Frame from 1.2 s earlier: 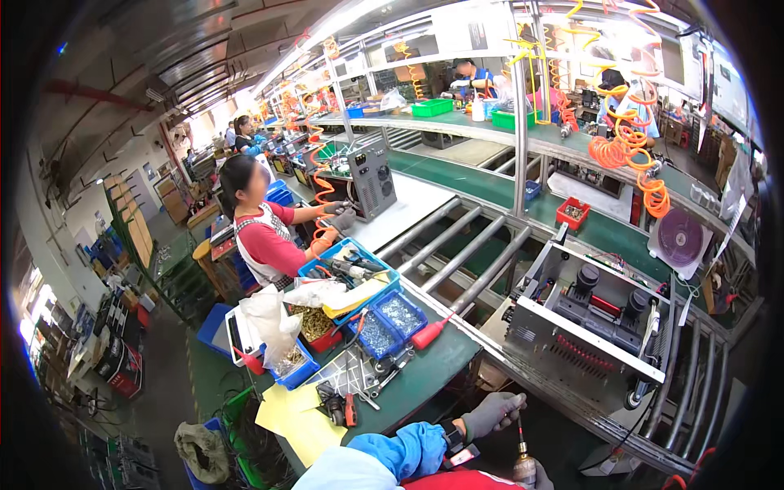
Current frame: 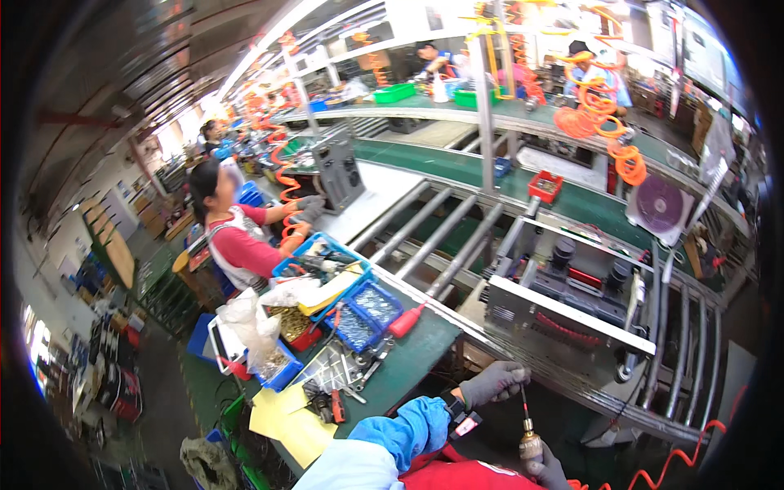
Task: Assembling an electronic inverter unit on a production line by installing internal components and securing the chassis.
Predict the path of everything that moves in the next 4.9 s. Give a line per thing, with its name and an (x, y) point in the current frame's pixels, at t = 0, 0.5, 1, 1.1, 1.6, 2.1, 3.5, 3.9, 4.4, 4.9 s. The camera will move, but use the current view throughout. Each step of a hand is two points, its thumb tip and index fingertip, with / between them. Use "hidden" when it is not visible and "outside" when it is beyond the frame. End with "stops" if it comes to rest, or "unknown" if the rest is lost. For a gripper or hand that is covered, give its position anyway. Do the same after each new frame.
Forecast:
pneumatic screwdriver with orange coiled hose: (530, 446) (584, 429) (594, 415) (595, 415) (596, 415) (595, 416) (591, 428) (528, 443) (494, 440) (493, 438)
left hand: (527, 371)/(526, 382) (582, 397)/(582, 405) (598, 416)/(591, 425) (598, 417)/(592, 426) (599, 416)/(595, 422) (631, 364)/(625, 376) (541, 385)/(545, 392) (496, 381)/(503, 378) (455, 377)/(464, 381) (449, 376)/(457, 379)
right hand: (529, 461)/(530, 440) (568, 447)/(582, 426) (587, 426)/(597, 411) (586, 426)/(595, 411) (587, 425)/(593, 411) (584, 425)/(595, 411) (577, 442)/(593, 423) (533, 443)/(524, 436) (488, 464)/(496, 429) (484, 458)/(496, 426)

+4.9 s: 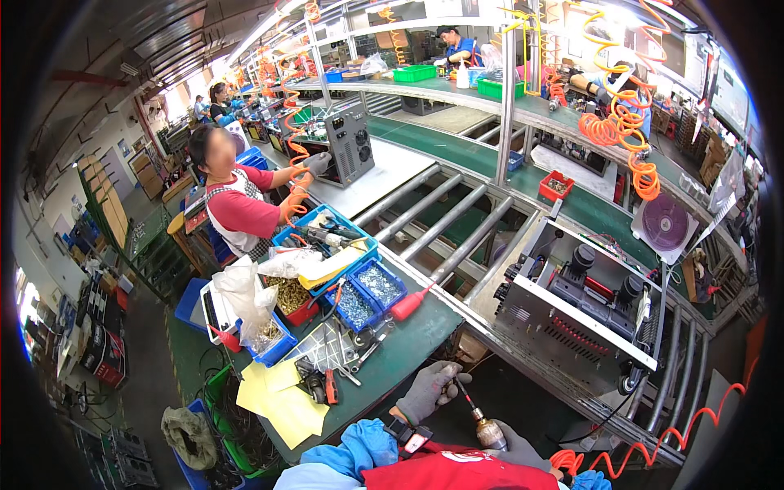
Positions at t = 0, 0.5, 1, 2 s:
left hand: (453, 366)/(461, 370) (449, 368)/(459, 370) (378, 379)/(392, 383) (447, 364)/(451, 370)

